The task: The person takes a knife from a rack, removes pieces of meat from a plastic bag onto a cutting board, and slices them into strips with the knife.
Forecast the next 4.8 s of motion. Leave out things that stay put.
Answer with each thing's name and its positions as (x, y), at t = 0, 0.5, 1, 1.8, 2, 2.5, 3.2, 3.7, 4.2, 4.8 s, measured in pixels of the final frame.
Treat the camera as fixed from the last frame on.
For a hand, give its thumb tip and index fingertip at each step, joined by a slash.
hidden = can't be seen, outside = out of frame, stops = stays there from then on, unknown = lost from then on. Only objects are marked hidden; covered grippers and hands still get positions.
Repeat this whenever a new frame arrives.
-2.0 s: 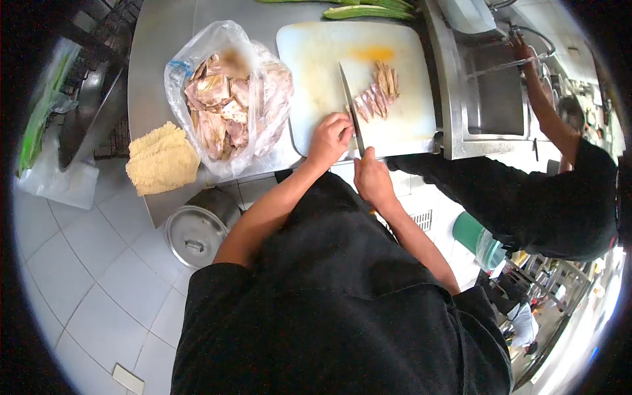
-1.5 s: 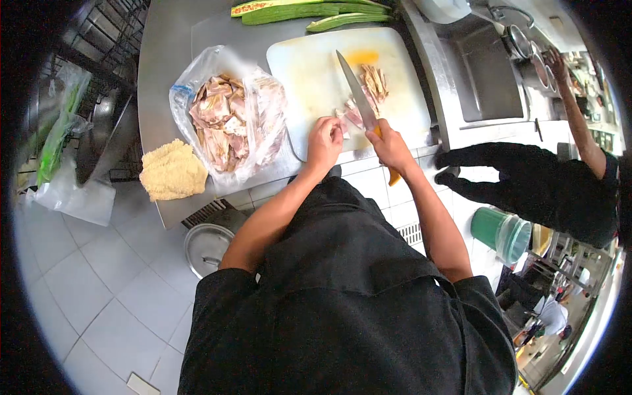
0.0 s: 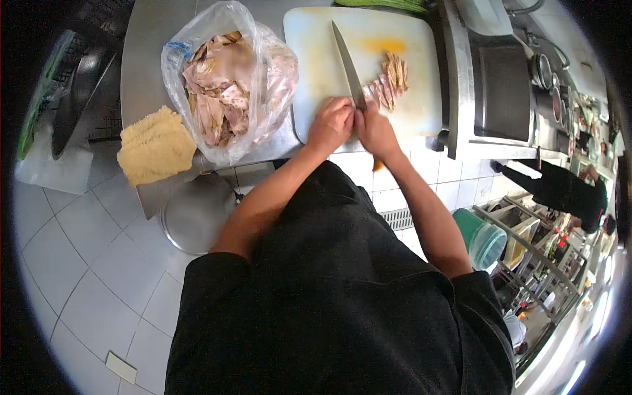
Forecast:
chef's knife with orange handle: (357, 91) (364, 123) (359, 112) (403, 104) (411, 120) (406, 124) (410, 162) (395, 147) (395, 131) (363, 108)
small pink piece of meat: (353, 113) (351, 113) (355, 111) (353, 115) (369, 107) (370, 105) (351, 70) (343, 76) (356, 108) (356, 113)
left hand: (351, 114)/(353, 110) (346, 114)/(346, 111) (353, 117)/(353, 115) (355, 120)/(355, 113) (371, 123)/(371, 112) (370, 119)/(376, 112) (355, 71)/(349, 65) (342, 71)/(341, 69) (354, 105)/(348, 100) (351, 106)/(350, 103)
right hand: (357, 115)/(367, 113) (366, 148)/(375, 147) (360, 140)/(370, 141) (405, 123)/(407, 129) (413, 147)/(416, 149) (410, 148)/(414, 148) (422, 186)/(422, 182) (402, 167)/(404, 166) (401, 155)/(405, 152) (368, 131)/(376, 129)

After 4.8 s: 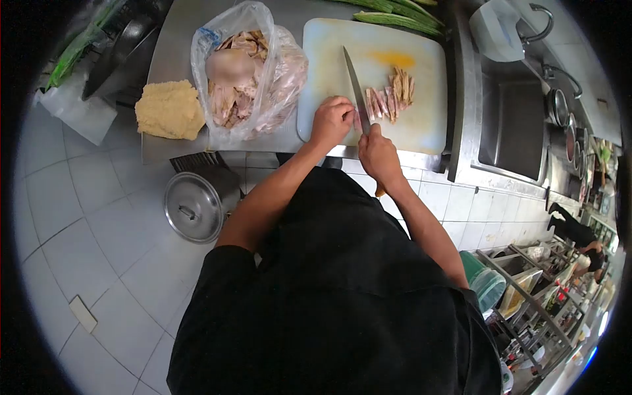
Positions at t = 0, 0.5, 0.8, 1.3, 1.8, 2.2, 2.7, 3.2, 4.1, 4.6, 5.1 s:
chef's knife with orange handle: (362, 114) (356, 88) (363, 112) (360, 117) (362, 95) (373, 129) (390, 114) (391, 115) (392, 116) (382, 124) (376, 102)
flat pink slab of meat: hidden hidden hidden hidden hidden hidden (222, 98) (217, 95) (366, 125) stops
left hand: (352, 111)/(352, 108) (350, 112)/(352, 109) (345, 114)/(345, 110) (351, 113)/(351, 111) (346, 114)/(346, 108) (280, 115)/(276, 106) (227, 113)/(218, 98) (210, 106)/(207, 97) (372, 108)/(379, 94) (369, 116)/(370, 112) (367, 117)/(369, 113)
right hand: (364, 136)/(373, 136) (356, 108)/(365, 108) (364, 130)/(374, 132) (361, 140)/(369, 142) (366, 116)/(374, 119) (376, 153)/(383, 150) (391, 134)/(398, 134) (391, 135)/(398, 133) (392, 135)/(400, 132) (381, 143)/(389, 143) (373, 121)/(381, 121)

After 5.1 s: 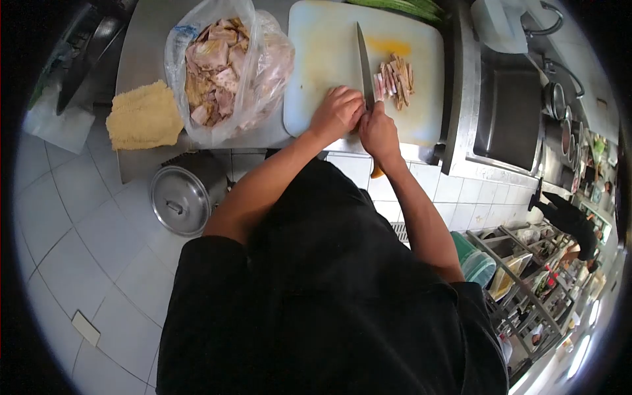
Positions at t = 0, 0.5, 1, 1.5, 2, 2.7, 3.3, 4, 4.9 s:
chef's knife with orange handle: (368, 93) (371, 123) (366, 86) (372, 120) (365, 124) (366, 127) (366, 88) (357, 98) (423, 121)
left hand: (359, 109)/(361, 105) (358, 108)/(357, 104) (354, 106)/(357, 100) (352, 134)/(353, 125) (354, 108)/(355, 102) (350, 106)/(351, 102) (348, 105)/(349, 100) (347, 102)/(347, 96) (350, 151)/(354, 148)
right hand: (365, 113)/(374, 113) (369, 146)/(377, 145) (364, 103)/(372, 104) (373, 140)/(381, 141) (361, 148)/(369, 148) (364, 150)/(372, 149) (365, 104)/(373, 106) (353, 123)/(364, 116) (420, 142)/(421, 148)

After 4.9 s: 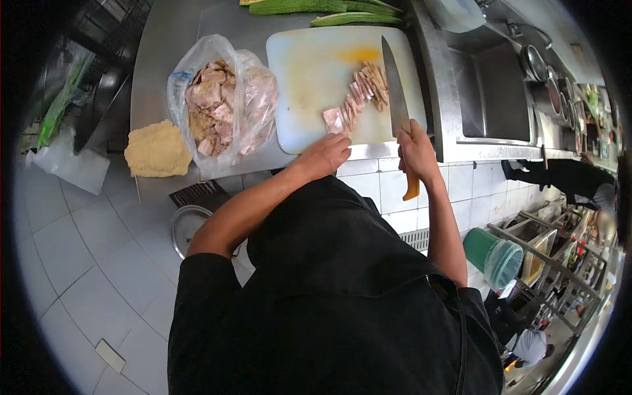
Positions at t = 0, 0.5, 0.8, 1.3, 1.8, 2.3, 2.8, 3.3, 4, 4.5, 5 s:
chef's knife with orange handle: (399, 113) (395, 125) (369, 138) (394, 150) (397, 155) (353, 139) (349, 148) (351, 149) (341, 114) (345, 117) (342, 132)
left hand: (342, 158)/(345, 154) (339, 101)/(342, 93) (340, 152)/(342, 144) (341, 170)/(340, 172) (361, 101)/(362, 95) (318, 124)/(319, 119) (327, 118)/(325, 115) (332, 115)/(331, 113) (331, 117)/(332, 113) (322, 115)/(321, 112) (327, 115)/(327, 111)
right hand: (401, 132)/(403, 138) (397, 144)/(402, 142) (374, 158)/(378, 155) (389, 172)/(395, 173) (392, 175)/(395, 174) (355, 164)/(363, 155) (355, 172)/(362, 169) (356, 172)/(362, 170) (340, 141)/(348, 135) (350, 133)/(355, 126) (346, 155)/(353, 153)

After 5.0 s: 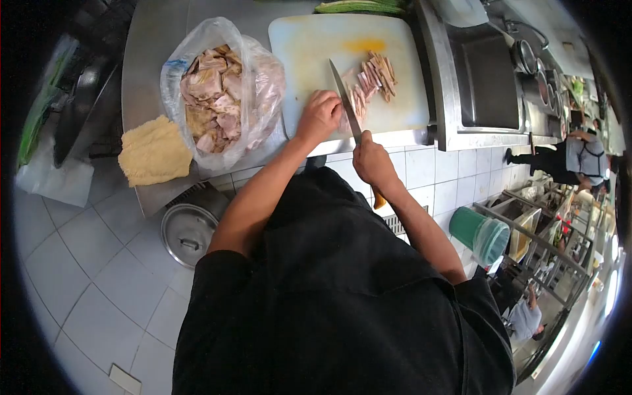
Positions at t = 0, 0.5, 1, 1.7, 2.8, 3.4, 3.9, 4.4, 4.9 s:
chef's knife with orange handle: (354, 123) (348, 114) (351, 104) (346, 116) (346, 118) (349, 107) (344, 121) (339, 94) (337, 131)
left hand: (338, 106)/(339, 102) (339, 107)/(338, 103) (333, 104)/(332, 101) (338, 107)/(337, 102) (336, 106)/(335, 104) (328, 103)/(329, 98) (335, 106)/(334, 104) (335, 105)/(334, 103) (308, 117)/(305, 108)
right hand: (358, 146)/(365, 144) (351, 140)/(358, 137) (357, 117)/(363, 118) (349, 136)/(357, 134) (349, 141)/(356, 137) (351, 119)/(357, 119) (347, 143)/(354, 138) (340, 113)/(348, 110) (343, 155)/(350, 147)

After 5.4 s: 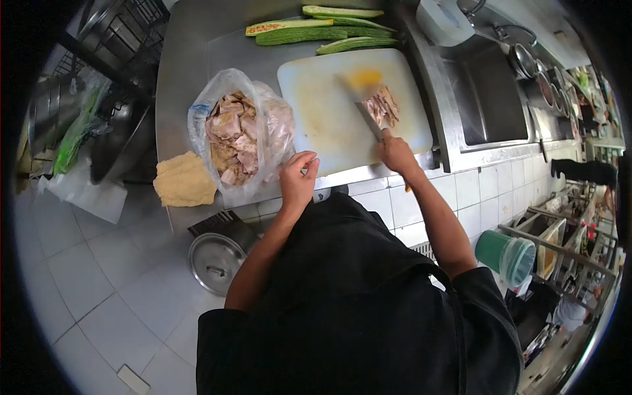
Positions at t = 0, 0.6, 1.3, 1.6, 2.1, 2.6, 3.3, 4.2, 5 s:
chef's knife with orange handle: (375, 128) (374, 117) (367, 121) (367, 121) (367, 121) (367, 122) (367, 122) (370, 124) (382, 145)
brown-edged piece of meat: hidden hidden hidden hidden hidden hidden (210, 131) (344, 124) (350, 135)
left hand: (316, 161)/(313, 154) (282, 177)/(275, 170) (231, 157)/(209, 141) (233, 149)/(207, 137) (213, 119)/(209, 124) (210, 117)/(204, 120) (226, 131)/(207, 123) (354, 131)/(339, 114) (353, 131)/(344, 121)
right hand: (381, 143)/(385, 137) (381, 131)/(382, 127) (372, 137)/(376, 134) (372, 136)/(376, 133) (371, 137)/(376, 133) (372, 137)/(376, 134) (371, 137)/(375, 134) (373, 141)/(379, 136) (388, 157)/(388, 162)

